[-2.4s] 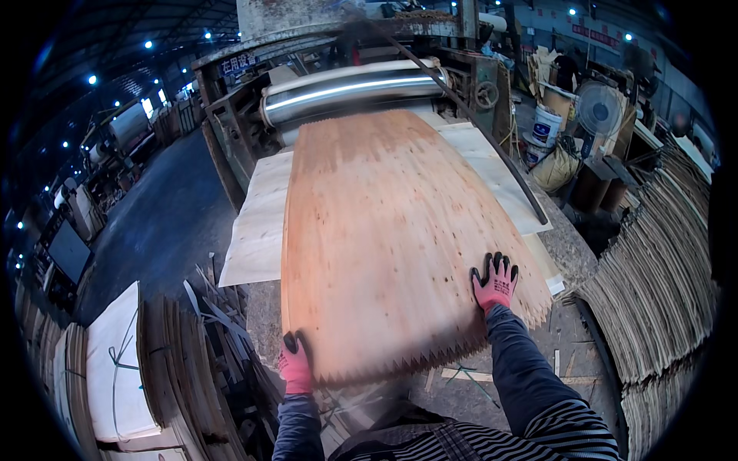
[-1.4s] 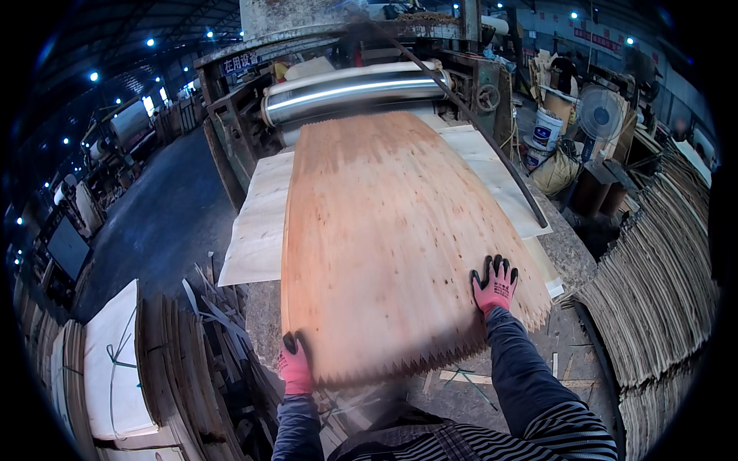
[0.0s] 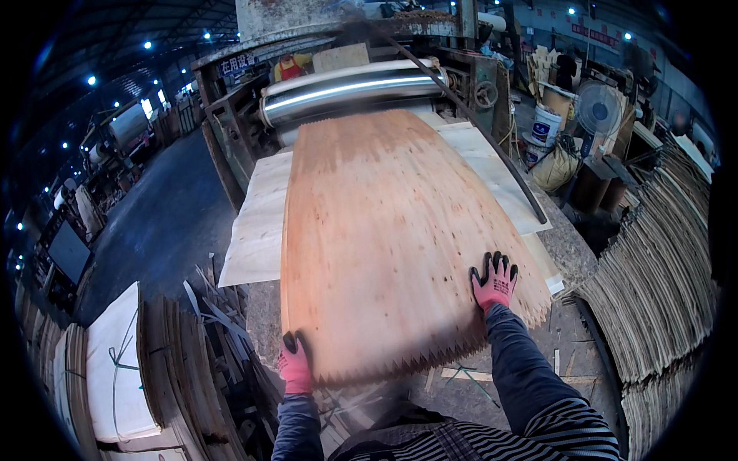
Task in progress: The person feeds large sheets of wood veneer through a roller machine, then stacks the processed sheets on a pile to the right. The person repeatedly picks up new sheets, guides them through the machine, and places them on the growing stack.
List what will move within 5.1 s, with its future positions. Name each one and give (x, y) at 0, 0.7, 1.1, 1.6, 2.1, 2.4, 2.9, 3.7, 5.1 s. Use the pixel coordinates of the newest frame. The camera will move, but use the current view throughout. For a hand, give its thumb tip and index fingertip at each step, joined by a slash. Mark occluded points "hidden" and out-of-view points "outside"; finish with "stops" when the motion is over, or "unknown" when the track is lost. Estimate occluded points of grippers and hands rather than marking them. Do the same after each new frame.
wood veneer sheet: (386, 230) (386, 231) (386, 229) (387, 230) (386, 230) (386, 230) (384, 226) (379, 215) (358, 214)
left hand: (297, 338)/(286, 335) (296, 338)/(285, 337) (297, 337)/(287, 337) (297, 338)/(286, 336) (298, 338)/(287, 338) (298, 338)/(288, 336) (298, 339)/(290, 338) (290, 335)/(293, 328) (273, 318)/(281, 306)
right hand: (475, 275)/(493, 254) (475, 275)/(493, 256) (475, 275)/(493, 255) (475, 275)/(493, 256) (475, 275)/(493, 256) (476, 275)/(494, 256) (476, 275)/(494, 257) (477, 280)/(495, 259) (436, 358)/(429, 339)

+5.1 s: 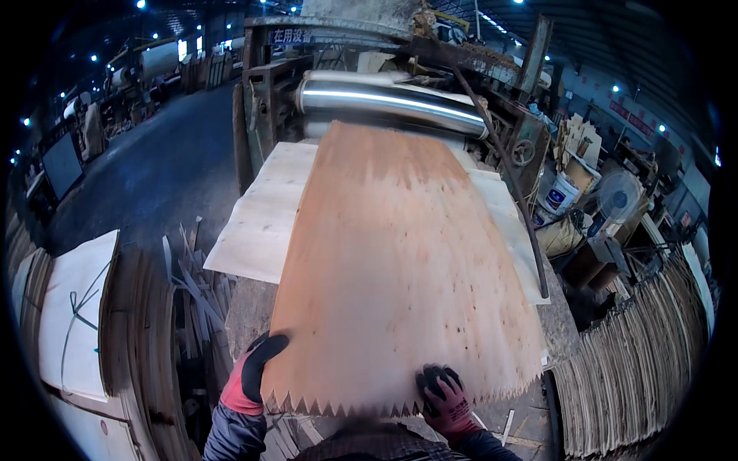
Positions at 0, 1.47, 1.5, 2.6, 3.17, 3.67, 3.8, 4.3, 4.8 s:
wood veneer sheet: (394, 251) (347, 223) (347, 221) (397, 187) (403, 187) stops
left hand: (278, 345)/(287, 330) (275, 362)/(274, 352) (275, 362)/(274, 352) (277, 372)/(262, 353) (276, 369)/(263, 351) (275, 369)/(262, 352) (275, 369)/(262, 352) (274, 371)/(260, 355) (274, 372)/(258, 360)
right hand: (424, 408)/(423, 390) (472, 260)/(471, 238) (471, 262)/(471, 240) (414, 344)/(412, 331) stops

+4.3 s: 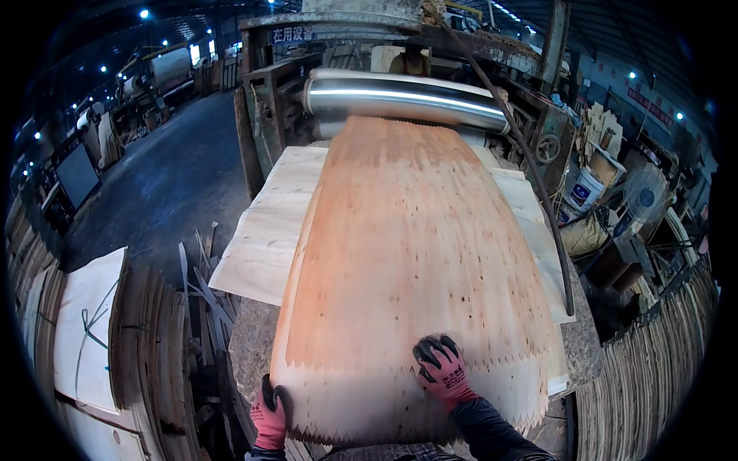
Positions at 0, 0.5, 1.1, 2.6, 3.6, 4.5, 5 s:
wood veneer sheet: (409, 226) (407, 226) (404, 225) (409, 184) (258, 206) hidden hidden
wood veneer sheet: (378, 401) (378, 401) (378, 401) (378, 401) (337, 332) (367, 186) (320, 180)
wood veneer sheet: hidden hidden hidden hidden (259, 350) (259, 350) (273, 338)
left hand: (276, 398)/(262, 381) (277, 398)/(261, 385) (276, 397)/(262, 383) (279, 399)/(264, 383) (307, 459)/(318, 422) (272, 411)/(265, 392) (269, 403)/(262, 374)

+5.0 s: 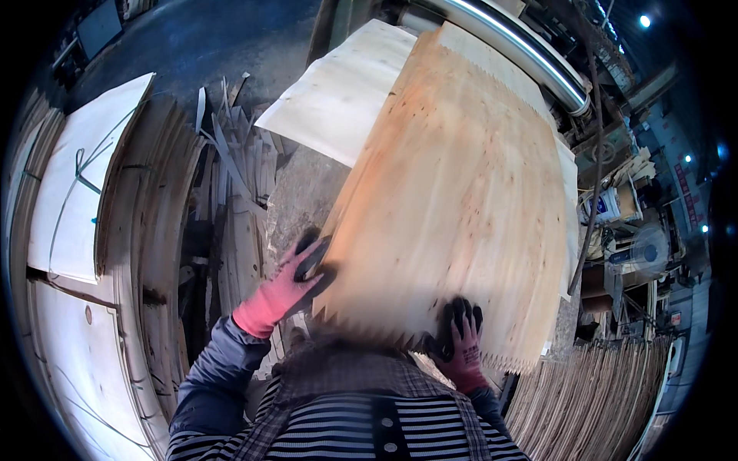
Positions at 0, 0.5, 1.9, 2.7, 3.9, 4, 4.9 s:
wood veneer sheet: (450, 196) (450, 193) (517, 91) (489, 43) hidden hidden hidden
wood veneer sheet: hidden hidden (429, 231) (491, 190) (512, 65) (512, 65) hidden
wood veneer sheet: hidden hidden hidden (382, 169) (470, 200) (469, 198) (495, 105)
left hand: (323, 278)/(323, 240) (330, 271)/(335, 237) (319, 285)/(325, 261) (392, 294)/(394, 246) (320, 272)/(321, 236) (360, 290)/(360, 249) (319, 282)/(315, 258)
right hand: (431, 348)/(452, 315) (432, 370)/(458, 332) (473, 140)/(490, 133) (480, 361)/(504, 346) (431, 346)/(450, 312) (425, 360)/(447, 331) (483, 189)/(495, 169)

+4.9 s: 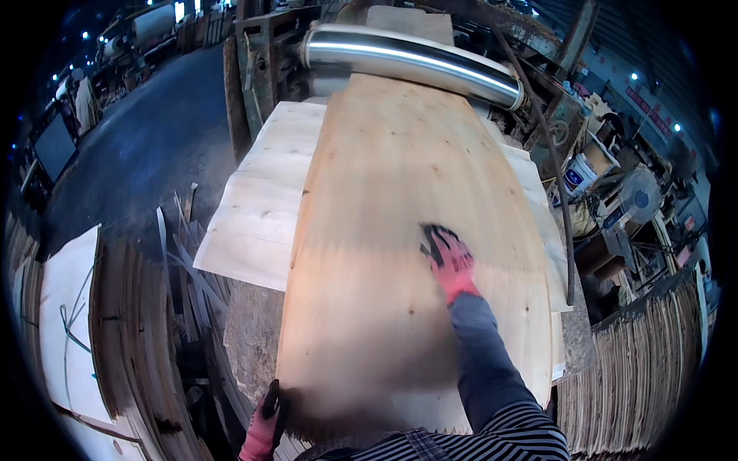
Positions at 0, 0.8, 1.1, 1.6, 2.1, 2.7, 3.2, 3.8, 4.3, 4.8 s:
wood veneer sheet: (409, 167) (399, 95) (399, 95) hidden hidden hidden hidden hidden hidden hidden
wood veneer sheet: (386, 328) (397, 323) (393, 263) (428, 167) (425, 136) (425, 136) hidden hidden hidden hidden
wood veneer sheet: hidden (274, 354) (274, 354) (274, 354) (415, 337) (396, 265) (417, 174) (391, 154) hidden hidden
wood veneer sheet: hidden hidden hidden hidden hidden (382, 419) (382, 419) (393, 329) (410, 279) (430, 174)
left hand: (289, 405)/(280, 384) (340, 450)/(337, 398) (313, 410)/(293, 381) (287, 389)/(277, 368) (331, 383)/(337, 383) (323, 407)/(309, 379) (300, 387)/(289, 361) (313, 367)/(316, 371) (276, 385)/(265, 363) (296, 405)/(287, 381)
right hand: (430, 261)/(436, 234) (468, 439)/(485, 414) (447, 403)/(451, 379) (421, 248)/(427, 224) (418, 433)/(420, 408) (452, 393)/(461, 366) (427, 249)/(434, 223) (417, 438)/(429, 405) (452, 420)/(457, 398) (427, 260)/(432, 238)

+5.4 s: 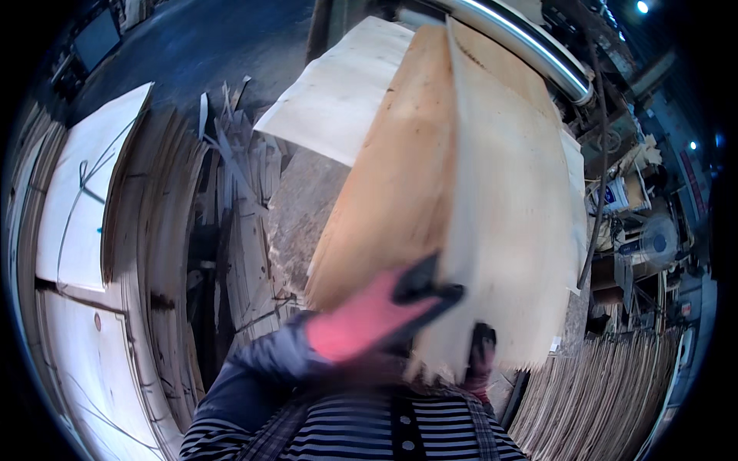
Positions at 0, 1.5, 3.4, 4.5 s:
wood veneer sheet: (502, 207) (528, 60) hidden hidden
wood veneer sheet: (392, 184) (519, 184) (544, 61) hidden
wood veneer sheet: hidden hidden (496, 206) (500, 69)
left hand: (435, 303)/(432, 267) (357, 243)/(364, 235) (378, 300)/(393, 285) (329, 282)/(322, 256)
right hand: (455, 361)/(471, 337) (431, 357)/(447, 327) (489, 375)/(511, 359) (473, 272)/(487, 248)

